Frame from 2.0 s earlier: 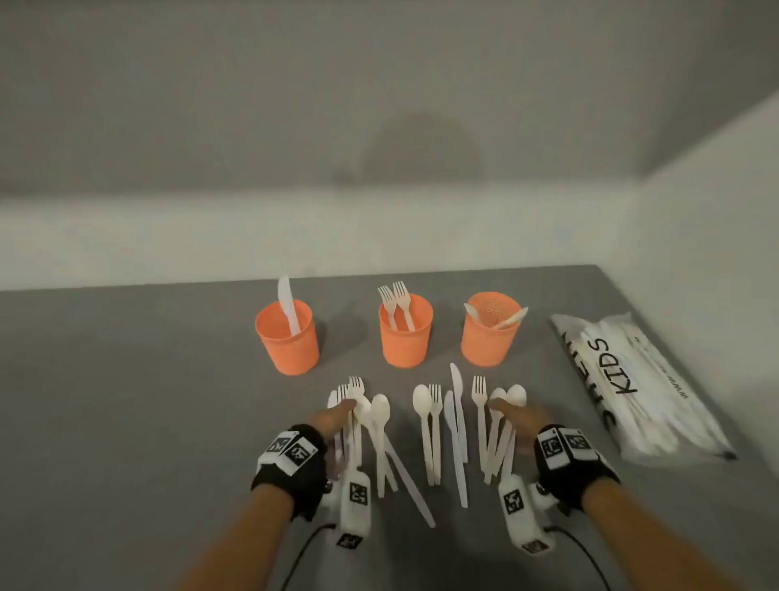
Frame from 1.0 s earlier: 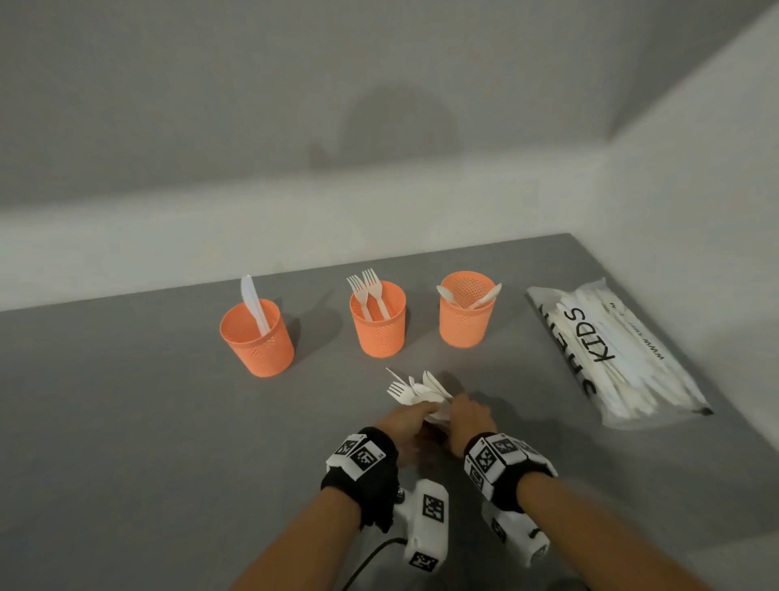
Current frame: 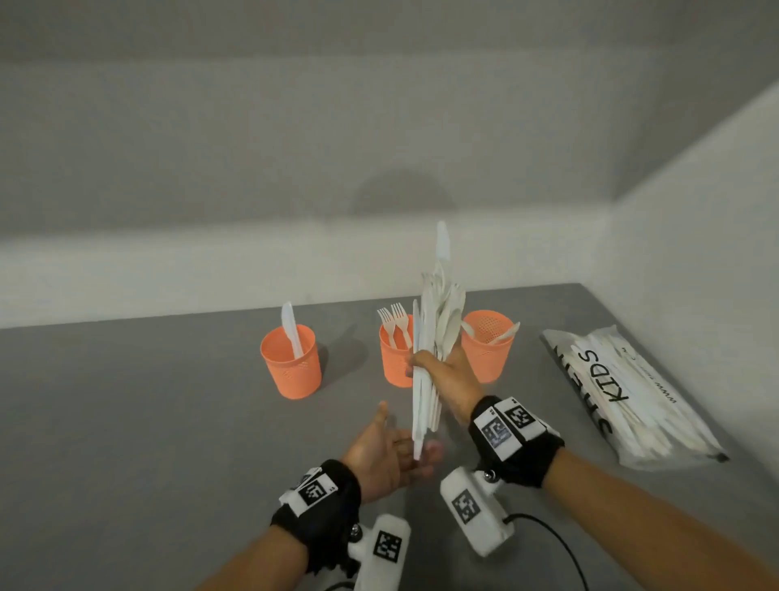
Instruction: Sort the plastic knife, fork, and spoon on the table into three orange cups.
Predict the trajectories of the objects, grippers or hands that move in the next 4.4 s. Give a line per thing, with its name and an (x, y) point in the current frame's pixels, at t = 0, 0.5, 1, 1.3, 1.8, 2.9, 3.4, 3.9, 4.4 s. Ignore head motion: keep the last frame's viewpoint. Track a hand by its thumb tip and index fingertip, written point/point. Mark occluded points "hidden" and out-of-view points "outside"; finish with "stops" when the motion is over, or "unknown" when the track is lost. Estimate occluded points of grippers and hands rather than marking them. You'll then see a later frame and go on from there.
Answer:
bunch of white plastic cutlery: (433, 341) (402, 325) (397, 305) (394, 301) (391, 299) (400, 319) (399, 327) (394, 312) (391, 315)
white plastic knives: hidden hidden hidden hidden hidden (354, 303) (358, 315) (262, 251) (290, 312)
left hand: (386, 401)/(431, 438) (369, 367)/(407, 394) (385, 322)/(408, 324) (386, 312)/(408, 323) (390, 322)/(412, 342) (377, 285)/(376, 294) (373, 304)/(381, 311) (271, 236)/(273, 253) (291, 284)/(283, 283)
right hand: (411, 360)/(407, 342) (366, 339)/(380, 326) (362, 319)/(371, 306) (357, 308)/(362, 304) (364, 317)/(369, 311) (387, 334)/(363, 325) (377, 341)/(368, 334) (368, 328)/(364, 318) (367, 332)/(360, 322)

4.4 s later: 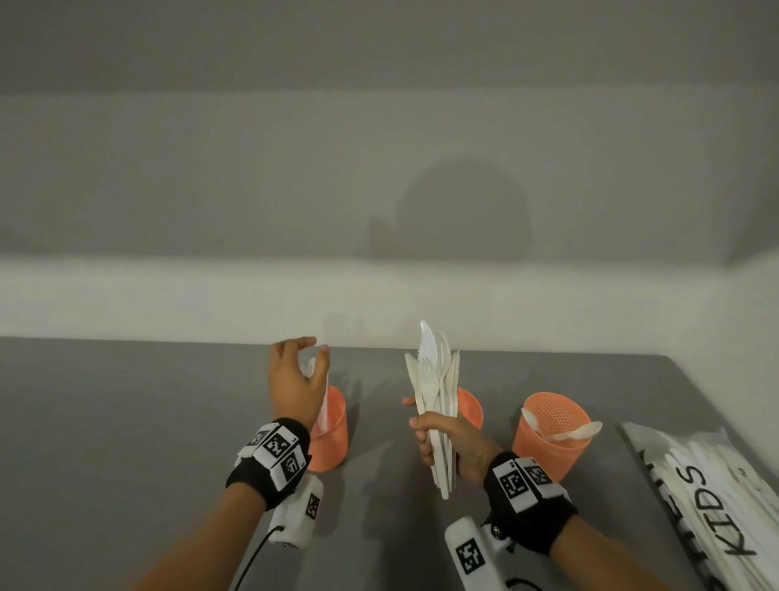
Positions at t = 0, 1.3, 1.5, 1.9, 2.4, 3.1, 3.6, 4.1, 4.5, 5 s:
bunch of white plastic cutlery: (438, 402) (432, 417) (434, 416) (446, 409) (459, 381) (452, 400) (428, 412) (442, 411) (438, 422) (444, 416)
white plastic knives: hidden (402, 362) (405, 362) (348, 307) (413, 411) (363, 380) (397, 376) (372, 350) (383, 347) (363, 328)
left hand: (324, 345)/(316, 342) (391, 354)/(397, 361) (399, 349)/(398, 355) (352, 297)/(359, 311) (445, 416)/(431, 414) (383, 332)/(374, 365) (443, 375)/(428, 369) (403, 337)/(404, 339) (411, 359)/(413, 357) (390, 320)/(386, 335)
right hand: (408, 422)/(400, 404) (404, 426)/(408, 425) (408, 415)/(409, 426) (421, 399)/(422, 414) (439, 370)/(433, 361) (414, 399)/(419, 396) (399, 430)/(400, 432) (421, 427)/(404, 415) (418, 444)/(398, 430) (428, 440)/(409, 421)

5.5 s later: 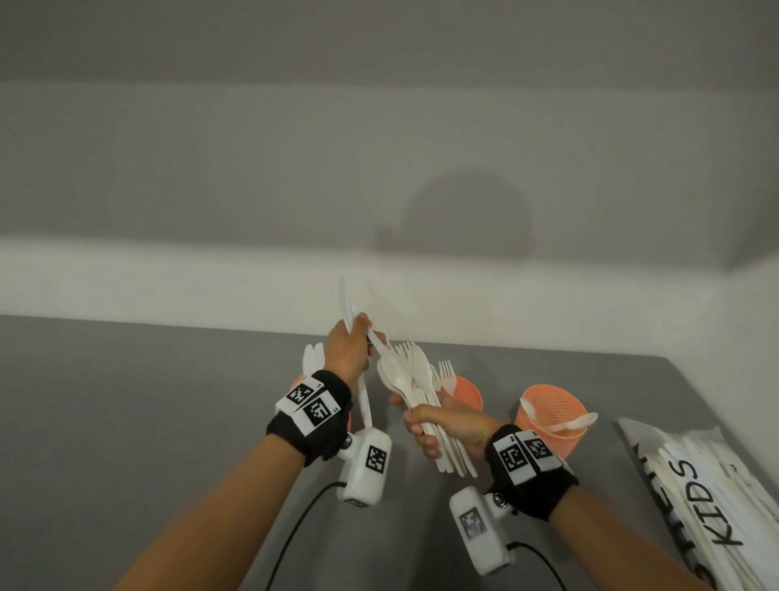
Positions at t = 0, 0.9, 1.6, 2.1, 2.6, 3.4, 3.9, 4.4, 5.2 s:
bunch of white plastic cutlery: (421, 400) (420, 391) (419, 390) (455, 387) (464, 392) (470, 406) (478, 403) (478, 402) (500, 414)
white plastic knives: (355, 347) (327, 384) (325, 378) stops
white plastic forks: hidden hidden hidden hidden (443, 350) (425, 404) (414, 376) (426, 402) (425, 383)
left hand: (362, 313)/(373, 328) (326, 343)/(322, 350) (434, 365)/(423, 365) (428, 342)/(435, 341) (438, 329)/(436, 346) (457, 375)/(460, 391) (424, 346)/(435, 361) (454, 365)/(446, 398) (460, 343)/(450, 365)
right hand: (401, 414)/(388, 401) (390, 401)/(393, 399) (401, 419)/(397, 408) (428, 381)/(430, 397) (435, 394)/(442, 401) (448, 391)/(438, 407) (451, 392)/(434, 399) (447, 393)/(443, 409) (467, 407)/(490, 428)

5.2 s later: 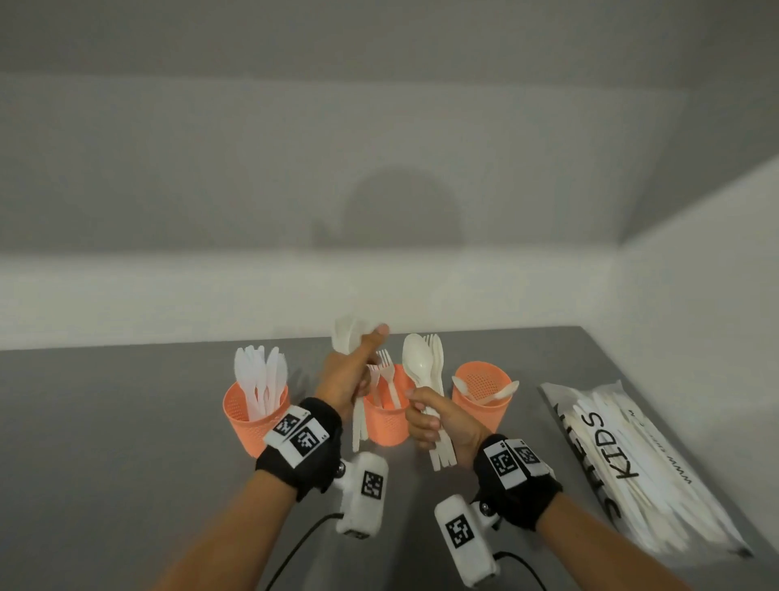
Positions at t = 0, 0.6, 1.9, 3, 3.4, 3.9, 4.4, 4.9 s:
bunch of white plastic cutlery: (430, 392) (446, 400) (481, 387) (473, 407) (429, 412) (431, 440) (479, 410) (513, 338)
white plastic forks: (354, 372) (401, 363) (379, 376) stops
white plastic fork: hidden hidden hidden (417, 370) (380, 370) (373, 426) (451, 373) (394, 324)
left hand: (387, 329)/(380, 352) (445, 348)/(434, 366) (447, 336)/(449, 340) (455, 367)/(448, 364) (398, 352)/(393, 369) (397, 390)/(412, 394) (471, 374)/(469, 356) (375, 284)/(400, 305)
right hand: (400, 390)/(421, 406) (421, 390)/(417, 398) (465, 374)/(461, 384) (460, 390)/(445, 399) (420, 397)/(406, 421) (400, 435)/(397, 456) (461, 413)/(449, 389) (505, 328)/(510, 313)

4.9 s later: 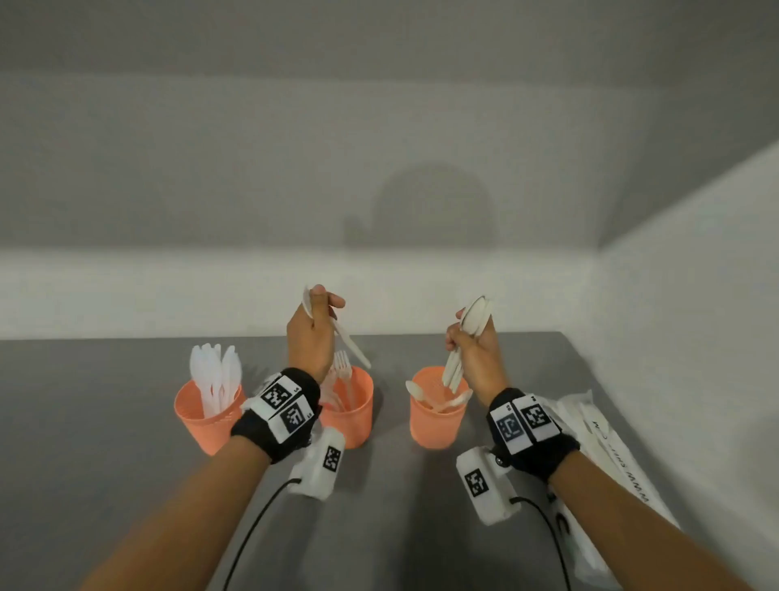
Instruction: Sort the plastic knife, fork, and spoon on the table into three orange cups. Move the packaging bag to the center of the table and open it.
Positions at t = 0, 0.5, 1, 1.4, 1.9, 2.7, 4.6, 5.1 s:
bunch of white plastic cutlery: (464, 344) (443, 371) (439, 382) (437, 391) stops
clear printed zip bag of cutlery: (609, 475) (609, 475) (609, 475) (609, 475) hidden hidden hidden (317, 485)
white plastic fork: (335, 327) (351, 368) hidden hidden hidden hidden hidden hidden
left hand: (315, 285)/(343, 307) (362, 355)/(355, 341) (379, 372)/(354, 367) (354, 336)/(347, 326) unknown
right hand: (454, 333)/(456, 318) (437, 374)/(442, 343) (415, 360)/(419, 350) (441, 341)/(441, 332) unknown

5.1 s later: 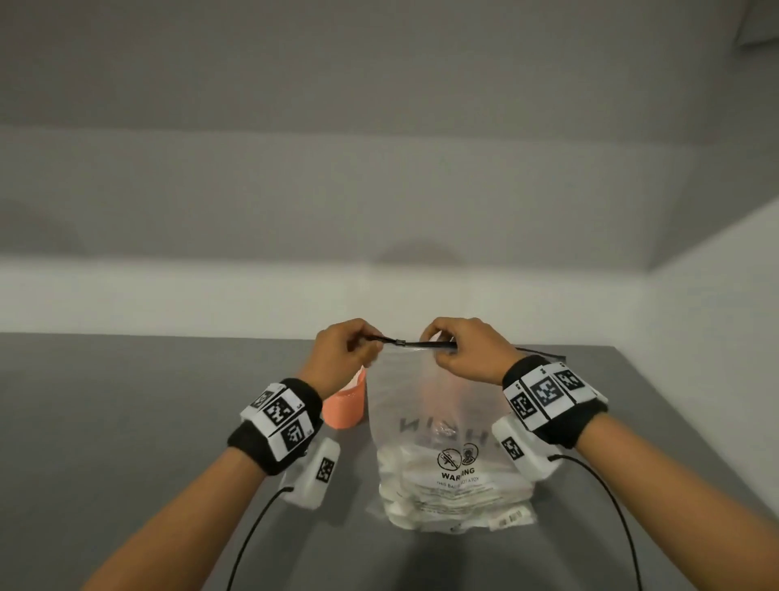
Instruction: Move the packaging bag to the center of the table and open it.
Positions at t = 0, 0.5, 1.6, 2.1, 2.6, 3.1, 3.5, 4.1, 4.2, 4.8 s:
clear printed zip bag of cutlery: (448, 439) (453, 435) (462, 448) (464, 468) (468, 481) (463, 483) (461, 485) (454, 476) stops
left hand: (376, 345)/(380, 341) (369, 325)/(371, 330) (436, 364)/(413, 358) (397, 405)/(404, 395) (429, 438)/(442, 457) (417, 410)/(420, 438) (392, 427)/(404, 445) (393, 432)/(398, 445) (394, 434)/(406, 448) (421, 430)/(401, 416)
right hand: (436, 352)/(419, 342) (447, 324)/(448, 326) (541, 364)/(544, 370) (507, 441)/(521, 442) (549, 405)/(518, 391) (528, 431)/(511, 432) (498, 437)/(486, 452) (508, 449)/(502, 458) (517, 440)/(508, 445) (491, 435)/(504, 436)

